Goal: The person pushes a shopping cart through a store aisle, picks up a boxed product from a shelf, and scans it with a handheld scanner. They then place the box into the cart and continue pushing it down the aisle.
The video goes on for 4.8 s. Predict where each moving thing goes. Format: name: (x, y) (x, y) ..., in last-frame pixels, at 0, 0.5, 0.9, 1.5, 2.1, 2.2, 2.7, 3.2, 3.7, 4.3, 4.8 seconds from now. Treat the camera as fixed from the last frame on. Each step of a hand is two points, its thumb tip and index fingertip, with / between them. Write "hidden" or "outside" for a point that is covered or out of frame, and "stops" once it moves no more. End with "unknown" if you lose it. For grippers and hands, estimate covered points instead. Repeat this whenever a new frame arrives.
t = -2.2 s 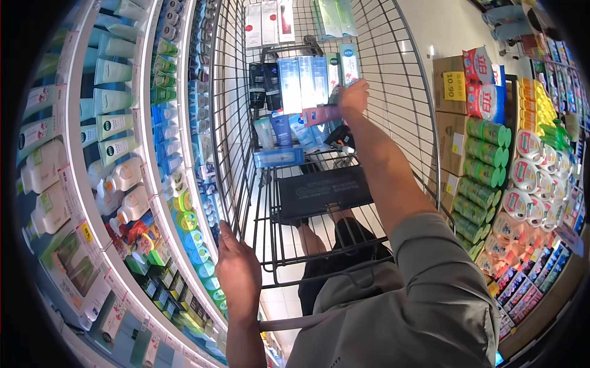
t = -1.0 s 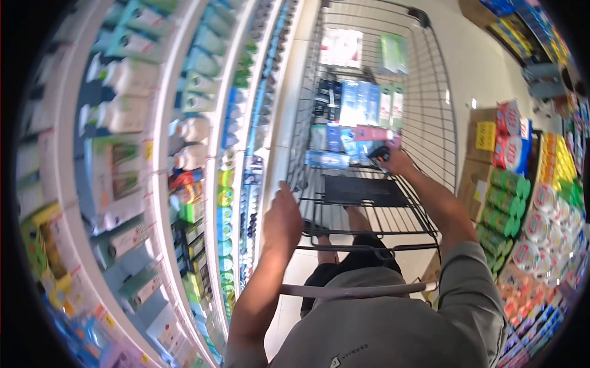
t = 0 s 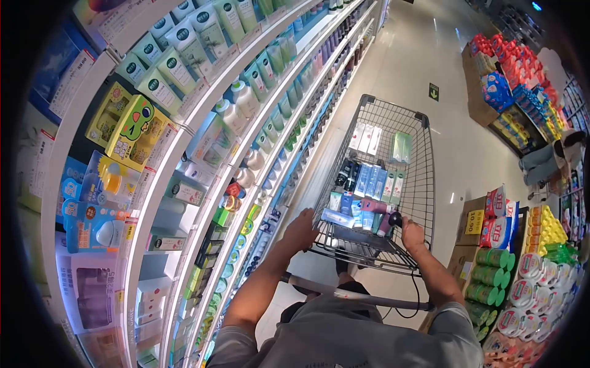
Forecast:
wire shopping cart: (380, 189) (376, 204) (378, 202) (377, 205) (377, 200) (377, 198) (378, 198) (375, 202) (376, 212) (374, 216) (378, 210)
black and orange handheld scanner: (396, 220) (403, 228) (394, 224) (394, 229) (380, 220) (380, 219) (378, 226) (377, 228) stops
left hand: (317, 228)/(310, 214) (294, 253)/(292, 245) (292, 252)/(295, 246) (291, 253)/(296, 244) (292, 252)/(295, 242) (292, 252)/(296, 242) (291, 252)/(296, 241) (291, 253)/(294, 245) (292, 251)/(295, 246) (299, 248)/(298, 243) (303, 245)/(303, 237)
right hand: (407, 225)/(406, 222) (412, 234)/(412, 231) (401, 228)/(401, 225) (398, 234)/(400, 229) (383, 222)/(385, 224) (382, 222)/(382, 224) (384, 232)/(387, 231) (384, 232)/(389, 228) (438, 250)/(446, 244) (432, 292)/(435, 287) (437, 276)/(435, 281)

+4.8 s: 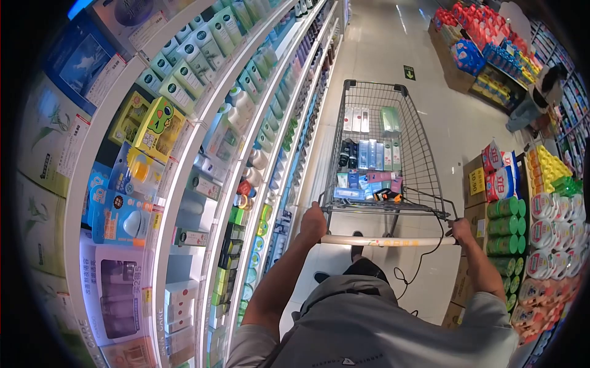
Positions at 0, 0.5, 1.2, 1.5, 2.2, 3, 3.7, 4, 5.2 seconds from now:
wire shopping cart: (378, 170) (372, 167) (377, 172) (378, 162) (390, 124) (405, 104) (403, 95) (400, 90) (398, 69)
left hand: (319, 215)/(317, 209) (318, 213)/(316, 209) (318, 206)/(315, 200) (316, 195)/(314, 191) (331, 156)/(330, 156) (354, 126)/(351, 128) (356, 119)/(355, 120) (358, 113)/(356, 114) (363, 84)/(362, 85)
right hand: (450, 222)/(450, 228) (450, 220)/(450, 226) (449, 216)/(450, 222) (449, 210)/(449, 216) (455, 173)/(453, 180) (464, 142)/(465, 151) (461, 137)/(463, 146) (460, 133)/(462, 143) (455, 109)/(457, 114)

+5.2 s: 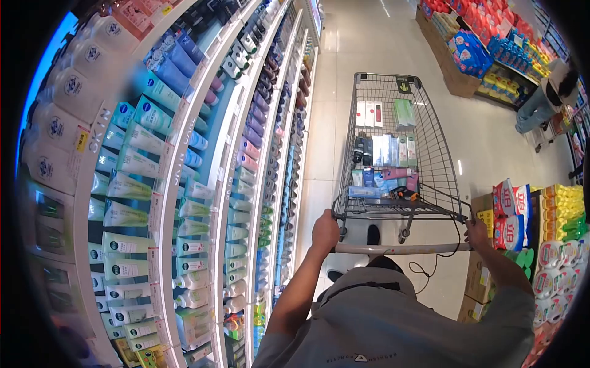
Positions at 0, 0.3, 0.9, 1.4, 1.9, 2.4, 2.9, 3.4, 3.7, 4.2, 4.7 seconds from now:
wire shopping cart: (391, 166) (395, 143) (401, 113) (400, 102) (395, 92) (388, 79) (383, 70) (378, 62) (378, 58) (380, 46) (381, 36)
left hand: (332, 220)/(332, 219) (337, 194)/(337, 194) (342, 160)/(340, 157) (341, 146)/(340, 150) (339, 129)/(338, 133) (338, 110)/(336, 114) (339, 95)/(339, 99) (340, 85)/(340, 88) (342, 79)/(341, 82) (345, 68)/(345, 71) (349, 57)/(347, 60)
right hand: (467, 221)/(469, 224) (469, 199)/(470, 201) (470, 162)/(471, 163) (468, 147)/(469, 149) (463, 135)/(464, 138) (457, 119)/(458, 122) (454, 107)/(454, 110) (450, 96)/(451, 100) (447, 88)/(448, 92) (443, 70)/(444, 73) (440, 57)/(441, 60)

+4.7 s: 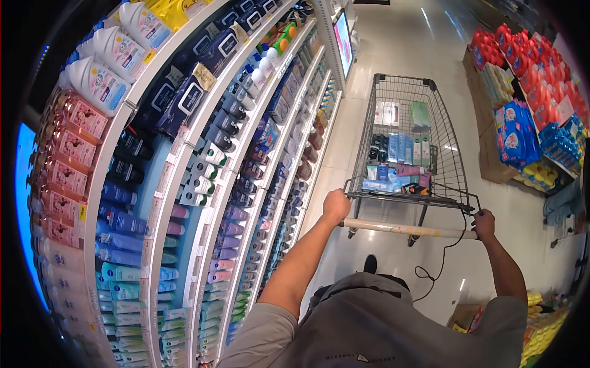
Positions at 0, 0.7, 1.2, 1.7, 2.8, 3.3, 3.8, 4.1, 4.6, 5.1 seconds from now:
wire shopping cart: (407, 160) (394, 144) (396, 137) (389, 131) (387, 127) (383, 123) (391, 124) (386, 126) (384, 122) (392, 120)
left hand: (343, 199)/(342, 198) (347, 183)/(345, 184) (344, 172)/(341, 172) (343, 164)/(343, 164) (348, 160)/(349, 160) (348, 158)/(349, 158) (347, 158)/(348, 158) stops
right hand: (477, 214)/(476, 217) (475, 194)/(474, 196) (472, 188)/(471, 191) (469, 181)/(469, 184) (464, 176)/(466, 178) (460, 171)/(464, 177) (469, 183)/(472, 177) (469, 176)/(470, 178) (465, 174)/(466, 175) (471, 159)/(470, 163)

